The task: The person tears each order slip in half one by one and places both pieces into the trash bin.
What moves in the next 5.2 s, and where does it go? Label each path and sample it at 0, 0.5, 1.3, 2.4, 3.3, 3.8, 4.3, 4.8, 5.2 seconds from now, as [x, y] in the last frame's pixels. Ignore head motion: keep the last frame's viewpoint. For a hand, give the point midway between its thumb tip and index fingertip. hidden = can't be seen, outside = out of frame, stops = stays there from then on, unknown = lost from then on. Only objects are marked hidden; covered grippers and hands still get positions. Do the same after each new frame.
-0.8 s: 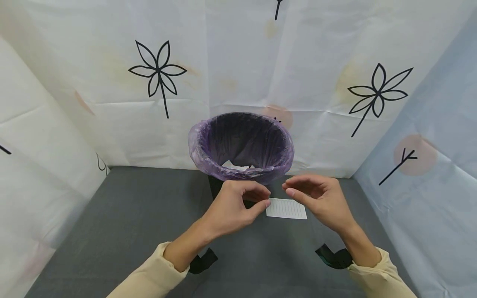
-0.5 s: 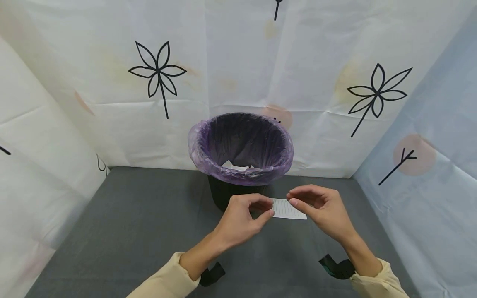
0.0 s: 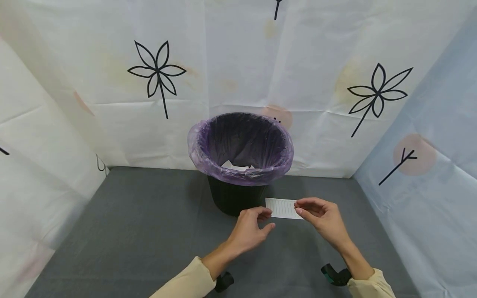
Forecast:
white lined order slip: [285, 209] [285, 209] [288, 210] [292, 223] [272, 230] [266, 229] [261, 230] [255, 232] [250, 231]
left hand: [273, 220] [275, 217] [277, 220] [268, 215] [269, 222] [261, 220] [258, 221] [254, 221] [251, 220]
right hand: [297, 208] [300, 205] [296, 206] [299, 216] [273, 222] [266, 222] [260, 221] [257, 222] [254, 222]

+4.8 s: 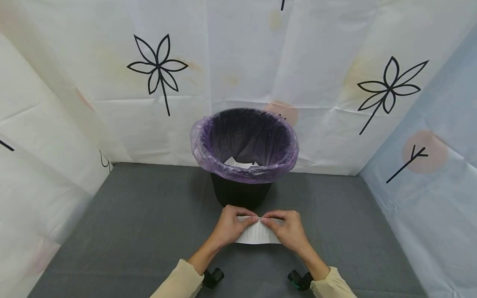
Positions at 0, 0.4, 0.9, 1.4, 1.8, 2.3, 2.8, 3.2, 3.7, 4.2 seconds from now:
white lined order slip: [259, 233] [253, 232] [255, 230] [271, 224] [280, 216] [291, 199] [288, 171] [280, 142] [275, 122] [265, 110]
white lined paper piece: hidden hidden hidden [236, 223] [225, 218] [216, 203] [213, 165] [219, 139] [225, 117] [229, 105]
left hand: [258, 220] [254, 219] [248, 216] [240, 209] [232, 205] [225, 190] [221, 152] [229, 122] [237, 98] [243, 87]
right hand: [260, 220] [257, 221] [260, 218] [270, 213] [281, 206] [293, 189] [288, 159] [280, 129] [273, 106] [260, 94]

